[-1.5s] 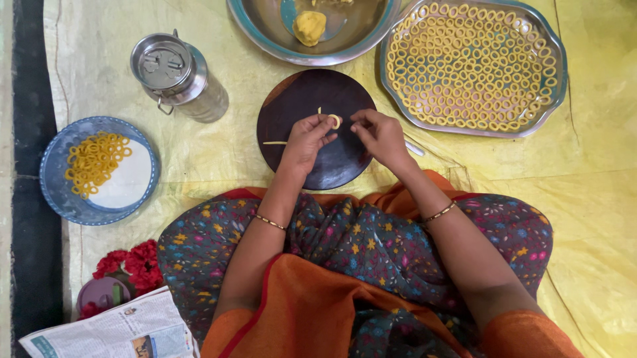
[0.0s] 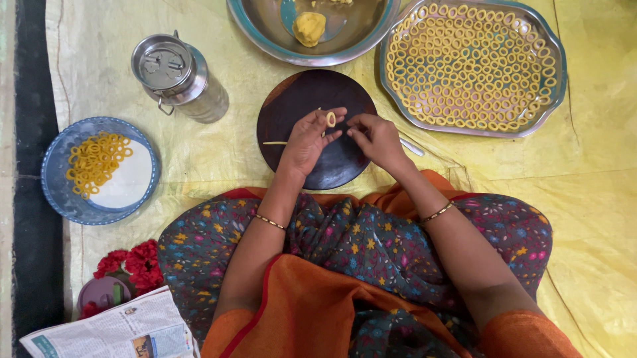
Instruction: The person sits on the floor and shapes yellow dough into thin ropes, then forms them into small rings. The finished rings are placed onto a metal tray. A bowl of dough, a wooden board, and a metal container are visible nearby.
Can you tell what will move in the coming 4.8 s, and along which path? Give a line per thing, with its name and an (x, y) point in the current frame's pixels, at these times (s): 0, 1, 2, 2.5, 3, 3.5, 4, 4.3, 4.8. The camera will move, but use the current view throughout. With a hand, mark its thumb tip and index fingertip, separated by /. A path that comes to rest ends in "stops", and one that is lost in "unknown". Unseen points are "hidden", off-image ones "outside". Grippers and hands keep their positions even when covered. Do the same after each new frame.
small yellow dough ring: (330, 119) (332, 122) (336, 121) (339, 122) (338, 121) (355, 121) (357, 118) (373, 110) (423, 115)
left hand: (324, 116)/(332, 119) (331, 121)/(337, 117) (331, 122)/(337, 121) (334, 123)/(339, 122) (335, 125)/(341, 122) (348, 128)/(357, 129) (362, 142)/(355, 120) (364, 144)/(365, 122) (340, 131)/(340, 123)
right hand: (349, 132)/(351, 123) (349, 133)/(351, 124) (351, 124)/(353, 112) (352, 125)/(352, 116) (353, 125)/(352, 119) (355, 128)/(358, 122) (363, 124)/(361, 121) (377, 114)/(376, 111) (417, 113)/(419, 106)

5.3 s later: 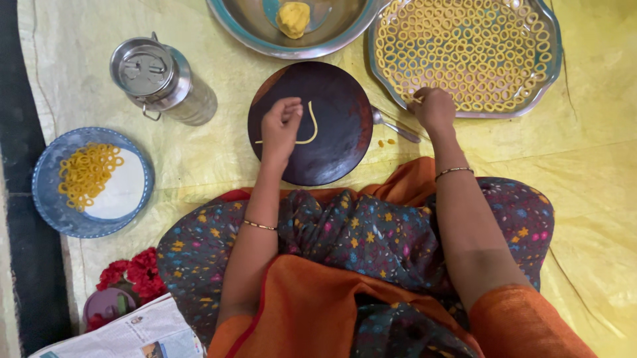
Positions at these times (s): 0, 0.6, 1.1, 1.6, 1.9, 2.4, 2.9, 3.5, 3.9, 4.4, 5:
thin yellow dough rope: (302, 142) (302, 142) (282, 149) (280, 150) (285, 132) (296, 129) (286, 114) (286, 123) (281, 133) (274, 146) (264, 127)
left hand: (300, 110)/(300, 101) (289, 112)/(284, 107) (288, 114)/(282, 107) (291, 114)/(286, 107) (314, 123)/(317, 116) (318, 124)/(325, 128) (311, 114)/(315, 114) (321, 118)/(324, 116) (320, 117)/(323, 117) (316, 121)/(320, 126) (313, 123)/(303, 108)
right hand: (406, 104)/(412, 93) (323, 119)/(306, 114) (325, 110)/(319, 105) (328, 113)/(327, 110) (342, 117)/(340, 111) (350, 102)/(348, 96) (335, 115)/(334, 109) (329, 112)/(331, 102) (332, 105)/(336, 101) (322, 125)/(317, 119) (334, 113)/(335, 98)

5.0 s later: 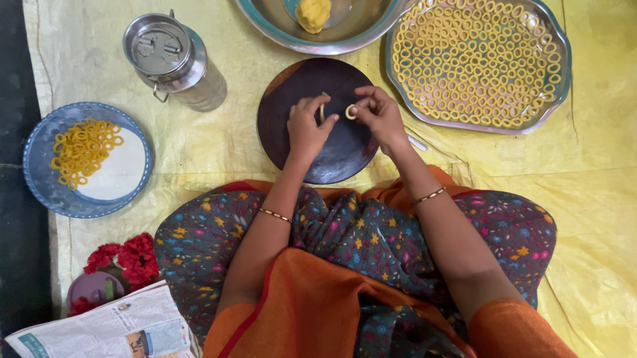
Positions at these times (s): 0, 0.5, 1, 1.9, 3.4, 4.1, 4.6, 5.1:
thin yellow dough rope: (322, 112) (356, 119) stops
small yellow dough ring: (351, 111) (345, 114) (343, 114) (333, 109) (328, 100) (332, 108) (331, 101) (342, 105)
left hand: (332, 117)/(326, 101) (344, 114)/(341, 109) (340, 111)/(342, 115) (328, 107)/(335, 107) (328, 107)/(330, 104) (327, 104)/(333, 107) (331, 108)/(334, 102) (329, 105)/(341, 108)
right hand: (355, 109)/(357, 94) (349, 113)/(347, 99) (350, 110)/(347, 96) (349, 105)/(348, 95) (347, 111)/(346, 104) (347, 113)/(346, 105) (347, 114)/(347, 106) (346, 116)/(352, 98)

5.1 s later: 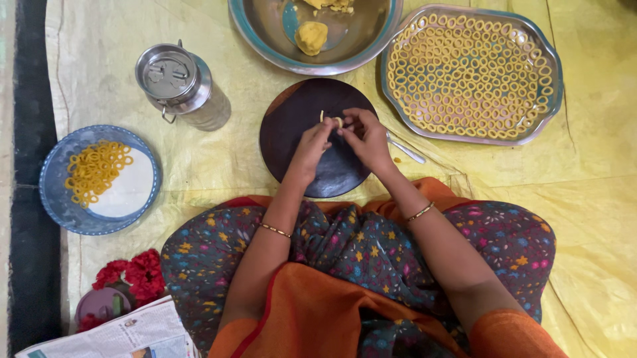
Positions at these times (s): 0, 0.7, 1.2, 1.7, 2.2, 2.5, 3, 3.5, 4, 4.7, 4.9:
thin yellow dough rope: (321, 117) (321, 117) (321, 117) (321, 117) (321, 117) (321, 117) (321, 117) (344, 135) (349, 137) (330, 142) (351, 138)
small yellow dough ring: (338, 122) (344, 131) (391, 127) (440, 122) (434, 124) (429, 123) hidden hidden hidden hidden hidden
left hand: (325, 122)/(338, 125) (343, 141)/(342, 131) (336, 141)/(336, 125) (334, 137)/(333, 122) (313, 127)/(315, 118) (305, 125)/(308, 116) (340, 147)/(321, 139) (335, 132)/(338, 132) (334, 135)/(341, 137) (315, 151)/(306, 130) (332, 127)/(309, 96)
right hand: (343, 132)/(347, 115) (355, 124)/(347, 124) (419, 106)/(415, 99) (437, 121)/(431, 113) (432, 126)/(426, 114) (436, 123)/(427, 113) (403, 111)/(400, 106) (351, 145)/(346, 113) (364, 124)/(359, 118) (358, 135)/(356, 122) (373, 116)/(374, 103)

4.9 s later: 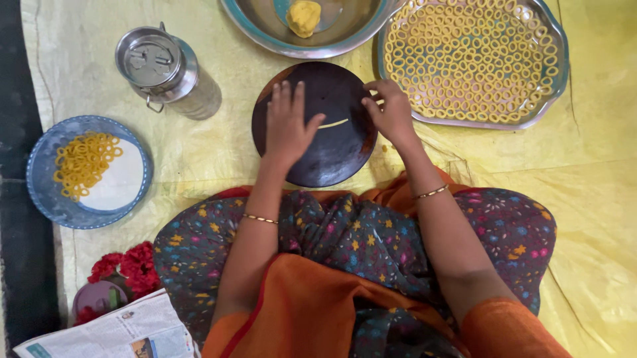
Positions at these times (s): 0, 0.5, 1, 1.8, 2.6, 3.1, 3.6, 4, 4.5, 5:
thin yellow dough rope: (326, 125) (325, 123) (337, 128) (331, 143) (330, 148) (341, 125) (332, 124) (312, 131) (307, 127) (335, 147)
left hand: (323, 114)/(299, 82) (373, 116)/(364, 79) (376, 146)/(377, 107) (373, 173)/(376, 132) (342, 183)/(346, 144) (329, 136)/(323, 97) (331, 123)/(317, 87) (369, 152)/(372, 110) (366, 127)/(361, 91) (371, 187)/(380, 147)
right hand: (365, 102)/(366, 88) (379, 84)/(381, 74) (371, 89)/(370, 78) (361, 93)/(364, 75) (356, 95)/(358, 80) (354, 97)/(355, 85) (352, 102)/(355, 85) (361, 89)/(362, 78) stops

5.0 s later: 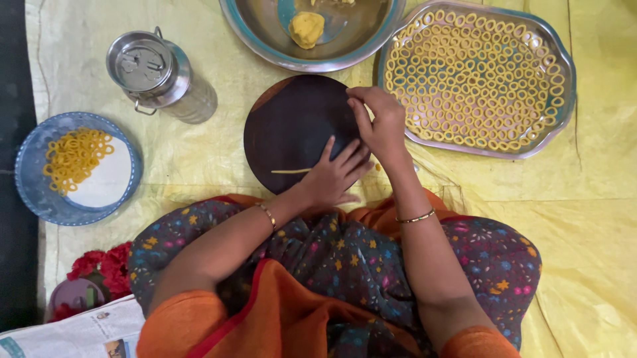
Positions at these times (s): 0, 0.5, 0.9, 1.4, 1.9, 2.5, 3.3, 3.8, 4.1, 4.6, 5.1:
thin yellow dough rope: (304, 171) (320, 151) (308, 146) (317, 149) (315, 147) (317, 132) (310, 139) (304, 153) (301, 161) (302, 160) hidden
left hand: (360, 201)/(371, 161) (315, 148)/(301, 138) (295, 150)/(287, 142) (316, 151)/(311, 137) (322, 156)/(320, 134) (312, 135)/(319, 137) (318, 143)/(315, 137) (311, 136)/(313, 141) stops
right hand: (353, 99)/(352, 93) (356, 115)/(356, 110) (342, 153)/(341, 134) (336, 152)/(337, 147) (335, 140)/(333, 135) (335, 128)/(337, 120) (327, 129)/(327, 119) (325, 129)/(322, 125) (320, 138)/(312, 123) (315, 142)/(313, 139) (325, 139)/(324, 134)

